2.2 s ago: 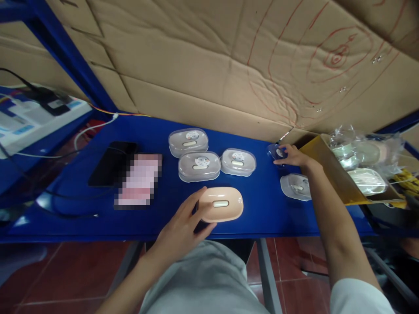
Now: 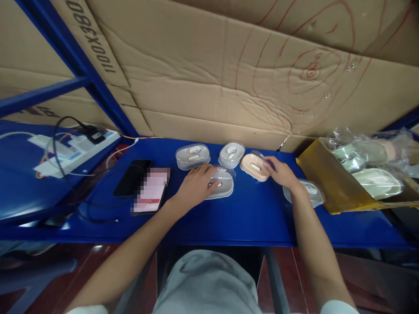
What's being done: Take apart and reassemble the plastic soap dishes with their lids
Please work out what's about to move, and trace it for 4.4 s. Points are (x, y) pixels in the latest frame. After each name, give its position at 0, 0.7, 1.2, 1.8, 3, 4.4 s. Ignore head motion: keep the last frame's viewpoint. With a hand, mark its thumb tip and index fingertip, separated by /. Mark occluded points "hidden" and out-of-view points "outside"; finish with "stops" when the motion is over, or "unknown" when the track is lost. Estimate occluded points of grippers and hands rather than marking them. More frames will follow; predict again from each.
peach soap dish cover: (255, 167) (254, 176) (254, 176) (254, 176) (254, 176) (264, 172)
grey soap dish cover: (219, 185) (214, 187) (214, 187) (214, 187) (214, 190) (191, 168)
grey soap dish cover: (192, 158) (204, 159) (206, 161) (208, 158) (201, 151) (201, 151)
grey soap dish cover: (231, 156) (230, 157) (231, 160) (231, 160) (248, 154) (248, 154)
clear lid with sticker: (221, 176) (227, 180) (227, 180) (227, 180) (228, 183) (231, 174)
clear lid with sticker: (194, 153) (202, 153) (196, 151) (182, 148) stops
left hand: (217, 181)/(218, 173) (204, 163)/(202, 149) (199, 154)/(199, 146) (211, 166)/(208, 163) (214, 176)/(215, 176) (217, 212)/(223, 201)
right hand: (265, 164)/(263, 159) (231, 160)/(227, 151) (237, 157)/(232, 149) (239, 168)/(231, 161) (228, 191)/(218, 173) (271, 181)/(267, 176)

